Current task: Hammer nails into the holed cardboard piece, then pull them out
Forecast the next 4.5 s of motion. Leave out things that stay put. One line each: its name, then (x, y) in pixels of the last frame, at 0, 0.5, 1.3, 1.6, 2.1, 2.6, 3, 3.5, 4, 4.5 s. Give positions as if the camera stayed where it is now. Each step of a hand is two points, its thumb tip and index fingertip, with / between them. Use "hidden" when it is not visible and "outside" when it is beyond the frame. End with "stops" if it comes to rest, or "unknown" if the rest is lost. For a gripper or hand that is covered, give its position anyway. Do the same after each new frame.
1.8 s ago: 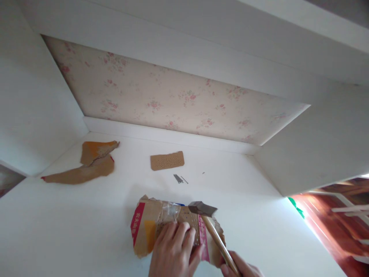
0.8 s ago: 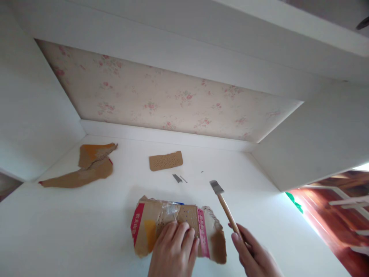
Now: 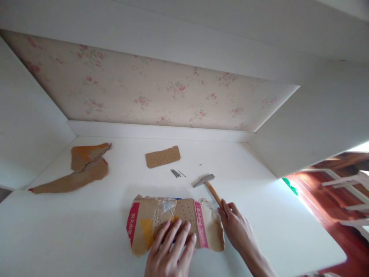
wooden-handled hammer: (219, 201) (204, 197) stops
thin steel nail: (182, 174) (182, 174) (180, 172) (180, 171) (188, 167) (197, 197) (190, 205) (187, 207) (184, 207) (191, 206)
left hand: (191, 243)/(196, 236) (189, 245)/(195, 236) (193, 242)/(198, 237) (191, 246)/(199, 237) (189, 249)/(201, 237) (191, 248)/(202, 237) (193, 248)/(202, 236) (194, 248)/(201, 235) (201, 249)/(201, 237) (190, 206)/(193, 207)
right hand: (223, 208)/(219, 201) (222, 200)/(219, 194) (180, 176)/(180, 172) (180, 176)/(181, 171) (194, 170)/(192, 168) (202, 199)/(198, 200) (195, 203)/(191, 205) (192, 205)/(189, 203) stops

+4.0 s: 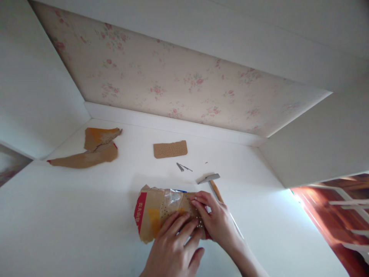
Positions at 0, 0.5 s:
thin steel nail: (191, 200) (200, 200)
left hand: (203, 242)/(205, 231) (196, 200)/(199, 202)

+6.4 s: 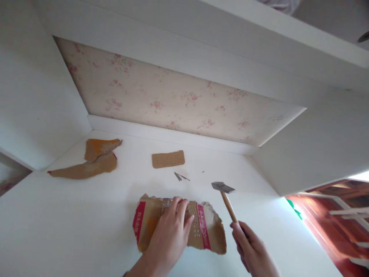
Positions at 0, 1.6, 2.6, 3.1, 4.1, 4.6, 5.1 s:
wooden-handled hammer: (232, 215) (224, 221) (223, 205) (228, 215) stops
thin steel nail: (185, 178) (185, 178) (185, 178) (184, 177) (190, 207) (187, 208) (186, 211)
left hand: (188, 215)/(190, 204) (194, 241)/(193, 223) (187, 235)/(192, 223) (188, 234)/(192, 224) (189, 237)/(191, 223) (191, 241)/(191, 223) (196, 249)/(192, 225)
right hand: (232, 223)/(230, 235) (226, 234)/(220, 232) (224, 204)/(223, 201) (186, 179)/(186, 175) (194, 210)/(188, 205) (193, 211)/(186, 207) (191, 212)/(184, 211)

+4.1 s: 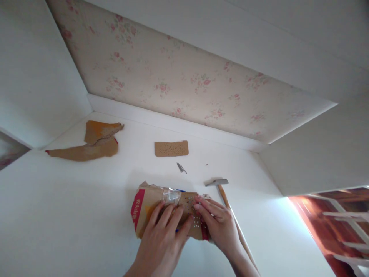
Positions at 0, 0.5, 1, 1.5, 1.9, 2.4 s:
thin steel nail: (194, 202) (190, 202) (189, 206) (200, 206) (202, 202) (204, 203)
left hand: (189, 231)/(193, 217) (191, 234)/(193, 217) (196, 244)/(194, 220) (192, 204)/(198, 205) (192, 200)/(194, 200) (194, 202)/(193, 202)
right hand: (197, 204)/(191, 199) (196, 205)/(189, 200) (194, 206)/(186, 204) (194, 209)/(186, 205) (237, 207)/(230, 204) (240, 211)/(233, 209)

